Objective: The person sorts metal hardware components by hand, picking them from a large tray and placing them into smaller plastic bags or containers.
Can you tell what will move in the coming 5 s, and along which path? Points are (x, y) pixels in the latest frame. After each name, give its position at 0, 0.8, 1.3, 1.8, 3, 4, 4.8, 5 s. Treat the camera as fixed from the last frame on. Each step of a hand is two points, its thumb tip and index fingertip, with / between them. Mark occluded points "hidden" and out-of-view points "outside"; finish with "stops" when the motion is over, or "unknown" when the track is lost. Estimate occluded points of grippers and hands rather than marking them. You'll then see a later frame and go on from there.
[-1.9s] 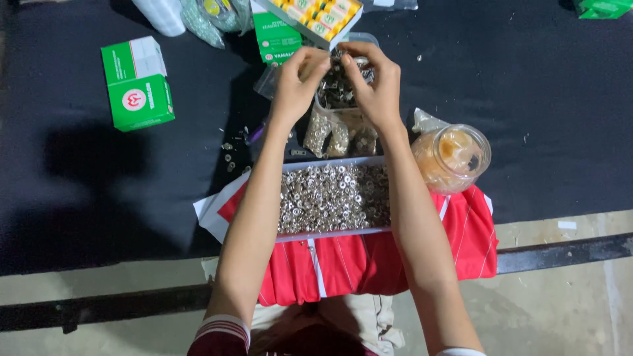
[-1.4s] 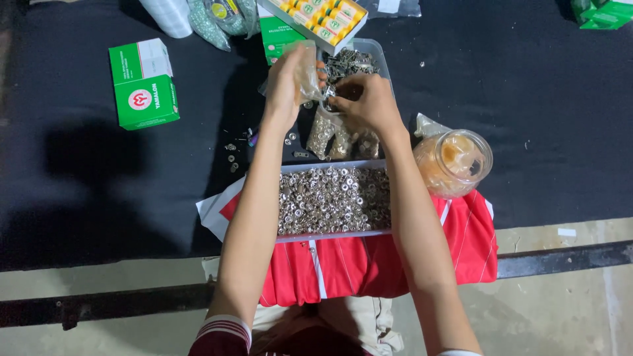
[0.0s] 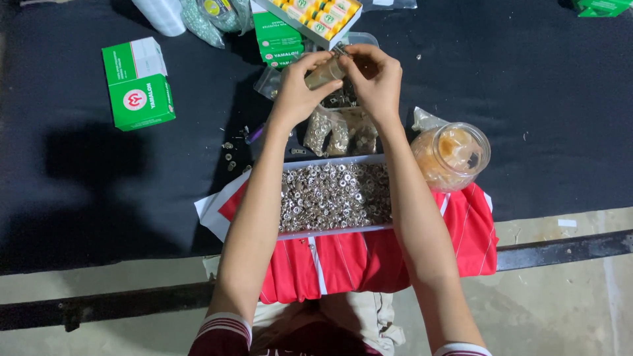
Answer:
small clear plastic bag of metal parts: (324, 73) (321, 71) (292, 57) (296, 72) (319, 74) (323, 78) (331, 63) (326, 61)
left hand: (341, 83)/(334, 56) (334, 79)/(327, 55) (279, 40)/(279, 30) (293, 47)/(292, 43) (337, 78)/(329, 62) (333, 99)/(329, 44) (322, 82)/(322, 59) (324, 79)/(318, 51)
right hand: (343, 57)/(344, 50) (346, 73)/(332, 48) (324, 97)/(339, 64) (330, 88)/(334, 73) (344, 60)/(340, 57) (342, 69)/(333, 71) (365, 52)/(347, 76) (350, 67)/(341, 81)

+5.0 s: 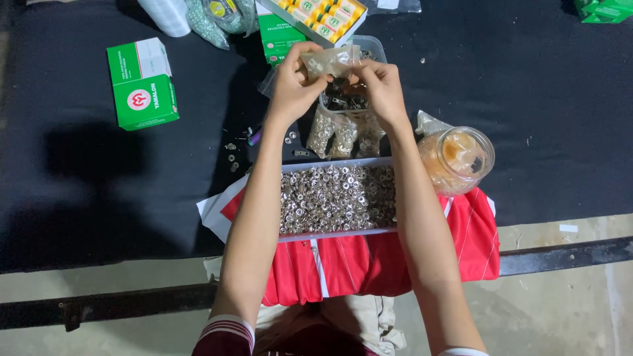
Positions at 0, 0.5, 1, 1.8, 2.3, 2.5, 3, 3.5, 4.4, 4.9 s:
small clear plastic bag of metal parts: (330, 62) (326, 66) (321, 63) (308, 50) (317, 66) (316, 80) (311, 72) stops
small silver metal hooks: hidden hidden hidden (344, 54) (342, 57) (339, 61) stops
left hand: (328, 80)/(322, 51) (334, 73)/(316, 69) (329, 68)/(315, 57) (310, 56)/(303, 36) (317, 66)/(301, 39) (327, 65)/(337, 62) (331, 66)/(334, 59) (332, 68)/(340, 61) (330, 64)/(335, 56) (336, 68)/(337, 59)
right hand: (354, 68)/(345, 82) (338, 74)/(343, 74) (347, 70)/(333, 66) (351, 60)/(350, 51) (343, 69)/(347, 60) (341, 69)/(346, 65) (346, 64)/(341, 57) (348, 60)/(346, 60) (334, 78)/(340, 62) (340, 69)/(339, 62)

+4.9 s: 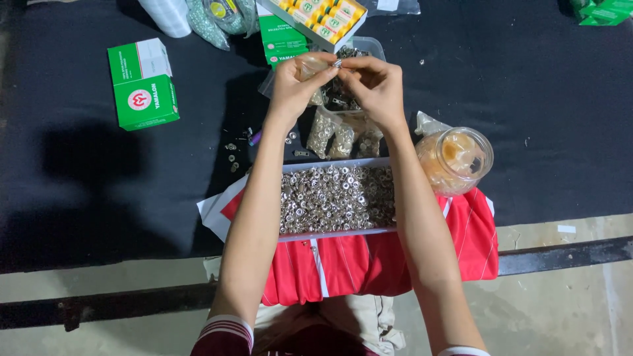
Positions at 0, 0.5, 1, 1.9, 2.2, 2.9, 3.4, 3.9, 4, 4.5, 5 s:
small clear plastic bag of metal parts: (313, 73) (313, 72) (311, 71) (310, 74) (299, 69) (304, 82) (297, 70) (291, 61) (292, 58) (302, 61) (302, 63)
left hand: (336, 70)/(337, 60) (336, 69)/(339, 56) (332, 68)/(337, 59) (335, 72)/(336, 69) (319, 59)/(315, 76) (301, 49)/(322, 79) (304, 67)/(276, 53) (294, 48)/(293, 59) (308, 52)/(295, 58) (315, 59)/(304, 56) (315, 59)/(296, 50)
right hand: (340, 70)/(339, 63) (341, 69)/(335, 64) (343, 67)/(334, 67) (339, 71)/(337, 69) (340, 89)/(337, 91) (328, 98)/(346, 70) (337, 95)/(339, 77) (323, 97)/(326, 69) (324, 97)/(325, 70) (335, 87)/(331, 76) (326, 100)/(324, 71)

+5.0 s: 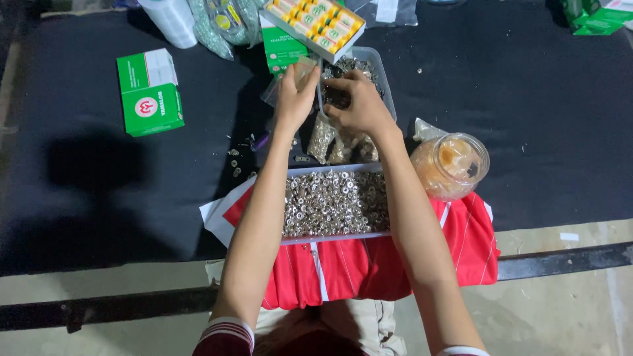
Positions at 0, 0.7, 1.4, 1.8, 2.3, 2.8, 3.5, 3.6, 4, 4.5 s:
small clear plastic bag of metal parts: (304, 72) (304, 74) (302, 74) (303, 70) (307, 69) (303, 70) (323, 88) stops
tangled bunch of metal hooks: hidden hidden hidden hidden hidden (357, 79) (352, 78) (349, 75) (343, 79) (341, 76)
left hand: (316, 68)/(297, 60) (316, 66)/(317, 80) (306, 60)/(311, 77) (305, 62)/(312, 65) (318, 64)/(320, 65) (299, 59)/(313, 77) (340, 94)/(332, 75) stops
right hand: (327, 108)/(325, 80) (336, 88)/(335, 81) (350, 89)/(343, 71) (326, 109)/(335, 79) (341, 92)/(336, 87) (346, 75)/(345, 70) (352, 79)/(345, 70) (352, 77)/(344, 67) (344, 80)/(340, 71) (342, 83)/(344, 69)

